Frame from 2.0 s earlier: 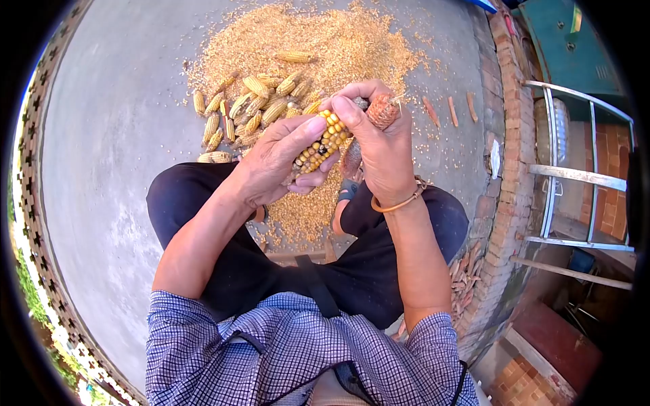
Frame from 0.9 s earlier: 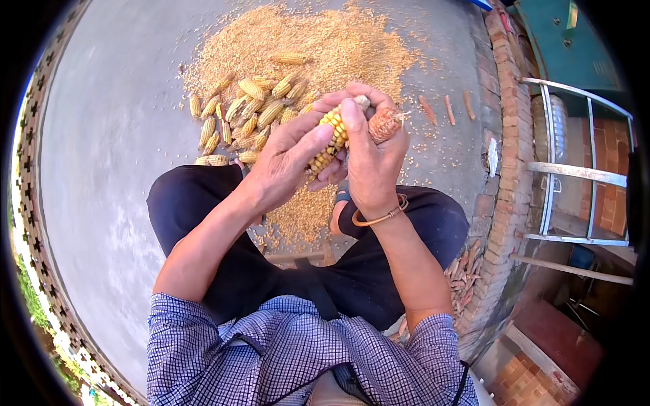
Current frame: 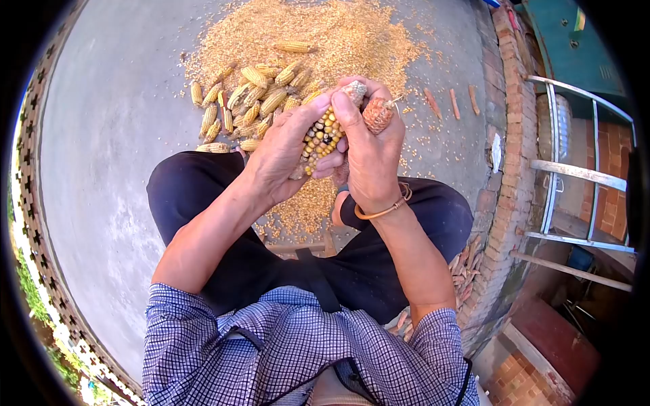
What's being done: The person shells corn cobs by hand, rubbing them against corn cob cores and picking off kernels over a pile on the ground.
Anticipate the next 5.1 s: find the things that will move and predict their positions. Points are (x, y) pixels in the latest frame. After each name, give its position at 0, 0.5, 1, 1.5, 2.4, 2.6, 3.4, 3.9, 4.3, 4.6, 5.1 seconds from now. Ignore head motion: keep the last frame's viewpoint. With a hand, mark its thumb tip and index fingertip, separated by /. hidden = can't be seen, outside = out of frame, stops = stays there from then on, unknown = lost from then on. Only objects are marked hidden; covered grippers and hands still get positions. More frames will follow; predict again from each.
bare reddish corn cob core: (367, 132) (372, 142) (359, 142) (361, 138) (364, 140) (364, 139) (359, 131) (360, 133) (368, 129) (359, 128) (396, 129)
left hand: (323, 95)/(351, 105) (328, 97)/(355, 108) (323, 89)/(345, 105) (318, 84)/(353, 113) (356, 145)/(364, 114) (350, 150)/(360, 108) (350, 154)/(354, 108) (348, 157)/(355, 122) (349, 163)/(361, 119) (347, 155)/(353, 115) (355, 154)/(356, 112)
right hand: (338, 97)/(344, 85) (348, 106)/(339, 77) (332, 104)/(335, 74) (334, 98)/(335, 92) (346, 98)/(343, 83) (340, 99)/(343, 77) (343, 98)/(345, 78) (343, 99)/(346, 73) (346, 99)/(352, 80) (331, 104)/(344, 78) (389, 85)/(388, 72)

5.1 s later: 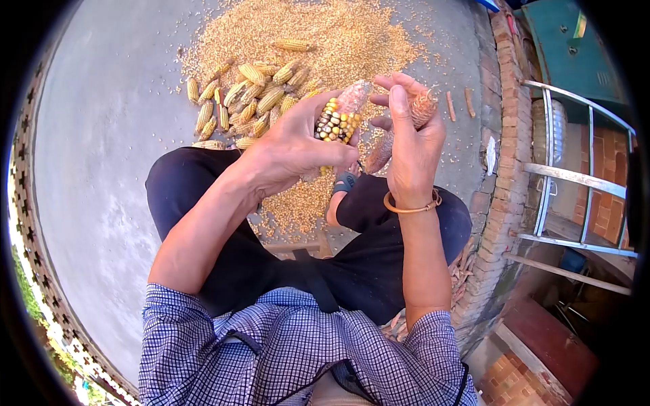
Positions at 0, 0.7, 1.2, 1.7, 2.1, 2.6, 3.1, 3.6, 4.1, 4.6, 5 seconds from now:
yellow corn ear with some dark kernels: (335, 124) (341, 118) (337, 109) (341, 110) (336, 113) (336, 114) stops
bare reddish corn cob core: (400, 132) (387, 137) (391, 134) (393, 137) (377, 144) (382, 153) (377, 150) (377, 152) (387, 156) (385, 154) (385, 149)
left hand: (361, 156)/(361, 114) (357, 146)/(364, 92) (357, 138)/(343, 74) (364, 144)/(348, 74) (344, 134)/(346, 72) (350, 142)/(348, 85) (350, 140)/(352, 88) (340, 144)/(348, 87) (348, 149)/(354, 87) (351, 145)/(352, 96) (356, 142)/(353, 96)
right hand: (396, 88)/(394, 75) (357, 109)/(368, 81) (350, 117)/(365, 80) (360, 115)/(372, 76) (344, 121)/(354, 83) (360, 115)/(358, 87) (349, 124)/(352, 92) (348, 129)/(351, 91) (358, 123)/(357, 85) (350, 122)/(356, 84) (346, 122)/(354, 83)

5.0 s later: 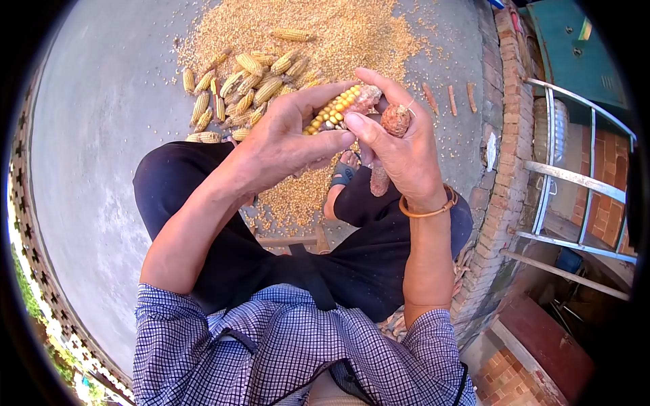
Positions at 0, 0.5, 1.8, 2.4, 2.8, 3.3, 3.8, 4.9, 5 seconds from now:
yellow corn ear with some dark kernels: (336, 111) (337, 109) (342, 111) (340, 129) (321, 149) (354, 126) (345, 117) (353, 142) (345, 128)
bare reddish corn cob core: (389, 145) (390, 146) (389, 149) (365, 147) (353, 141) (391, 143) (381, 138) (382, 140) (397, 133)
left hand: (358, 137)/(355, 87) (353, 135)/(356, 73) (354, 143)/(348, 93) (347, 163)/(353, 131) (346, 171)/(348, 140) (352, 154)/(353, 124) (358, 147)/(350, 126) (319, 148)/(326, 134) (324, 144)/(329, 127)
right hand: (348, 115)/(357, 74) (349, 116)/(364, 75) (363, 108)/(367, 79) (316, 146)/(348, 109) (327, 111)/(348, 123) (394, 73)/(377, 95) (381, 75)/(358, 81) (356, 79)/(359, 97) (400, 61)/(385, 85)

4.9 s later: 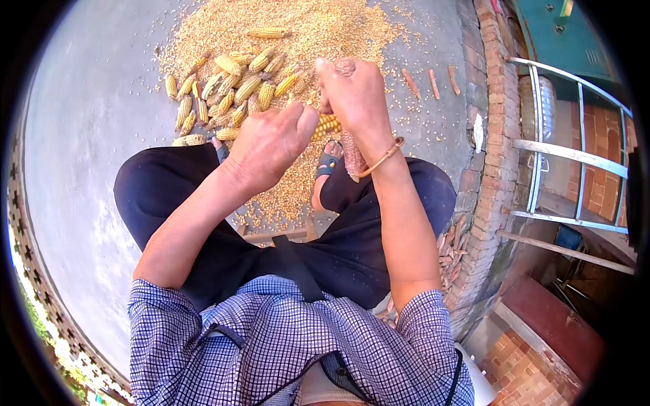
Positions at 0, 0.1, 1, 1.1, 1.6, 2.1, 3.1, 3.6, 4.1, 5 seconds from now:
yellow corn ear with some dark kernels: (323, 125) (314, 112) (286, 128) (286, 129) (304, 106) (289, 107) (289, 93) (298, 102) (289, 106) (291, 108)
bare reddish corn cob core: (350, 120) (363, 110) (305, 109) (305, 107) (361, 111) (325, 101) (323, 113) (331, 84) (318, 87) (316, 78)
left hand: (291, 134)/(296, 120) (295, 130)/(297, 112) (296, 136)/(294, 117) (293, 135)/(294, 116) (301, 132)/(297, 104) (307, 129)/(294, 101) (305, 125)/(303, 106) (320, 127)/(314, 82) (303, 118)/(297, 84) (308, 138)/(313, 98)
right hand: (318, 63)/(324, 80) (359, 40)/(347, 65) (285, 92)/(306, 98) (288, 91)/(310, 98) (356, 39)/(338, 64) (287, 80)/(300, 64) (303, 48)/(297, 51) (307, 47)/(308, 50) (296, 54)/(304, 48) (292, 55)/(298, 60)

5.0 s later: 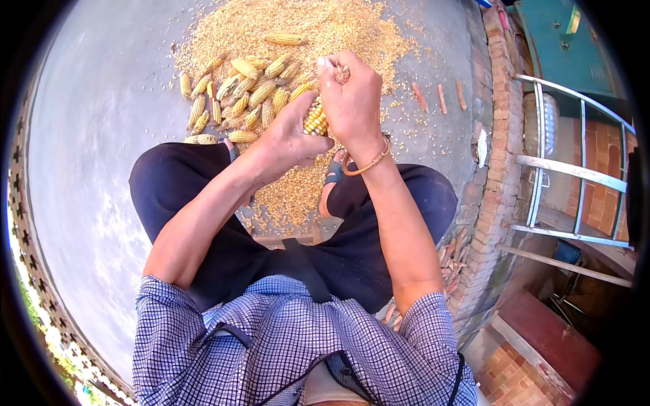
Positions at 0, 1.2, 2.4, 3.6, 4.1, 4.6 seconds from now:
bare reddish corn cob core: (341, 89) (369, 92) (337, 118) (369, 125) (371, 126) (366, 126)
left hand: (332, 145)/(338, 108) (320, 106)/(342, 117) (329, 133)/(328, 100) (319, 93)/(342, 116) (327, 94)/(344, 115) (309, 87)/(334, 111)
right hand: (321, 65)/(325, 71) (378, 44)/(373, 42) (305, 80)/(323, 78) (336, 77)/(335, 81) (333, 76)/(338, 84) (336, 76)/(331, 76)

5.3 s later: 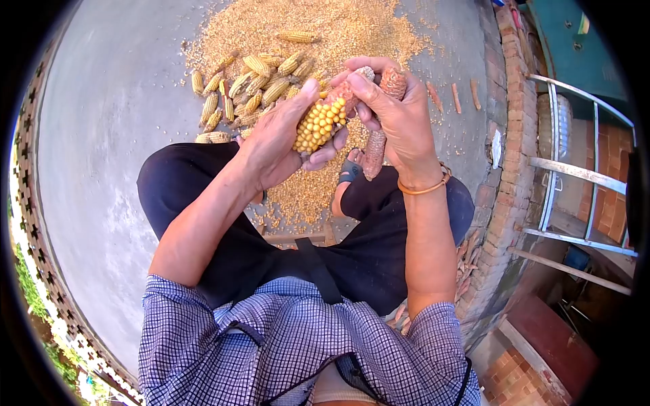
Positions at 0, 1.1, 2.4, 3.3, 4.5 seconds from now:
yellow corn ear with some dark kernels: (327, 115) (321, 120) (326, 123) stops
left hand: (319, 83)/(349, 111) (320, 81)/(340, 111) (324, 82)/(345, 114) (331, 93)/(346, 113) (327, 94)/(350, 106)
right hand: (353, 76)/(348, 70) (342, 85)/(345, 78) (343, 80)/(345, 83) (336, 83)/(342, 86) (337, 105)/(337, 68)

